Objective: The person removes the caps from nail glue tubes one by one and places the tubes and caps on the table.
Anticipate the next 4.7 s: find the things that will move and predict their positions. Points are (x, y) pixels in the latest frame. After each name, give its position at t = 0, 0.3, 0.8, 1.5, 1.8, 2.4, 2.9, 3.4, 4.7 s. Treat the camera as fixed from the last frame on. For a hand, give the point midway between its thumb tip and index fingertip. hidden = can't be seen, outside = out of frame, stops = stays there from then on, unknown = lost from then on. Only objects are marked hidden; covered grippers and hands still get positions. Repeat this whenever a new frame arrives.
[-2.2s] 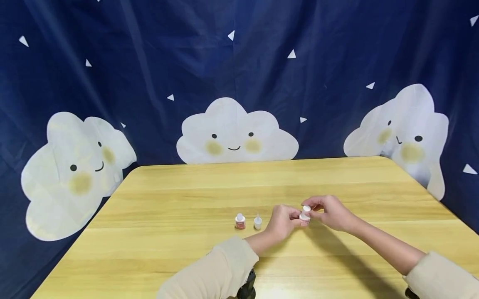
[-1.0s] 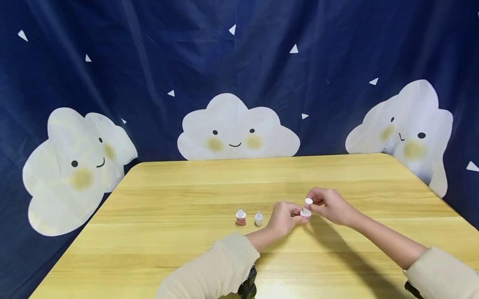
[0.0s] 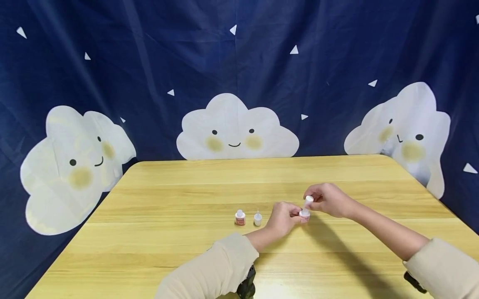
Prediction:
white nail glue cap with brush: (309, 200) (311, 201) (313, 201) (317, 204) (319, 203) (329, 208) (328, 212) (325, 215) (322, 217)
right hand: (307, 206) (309, 207) (310, 206) (318, 208) (320, 208) (326, 212) (327, 217) (322, 219) (320, 220)

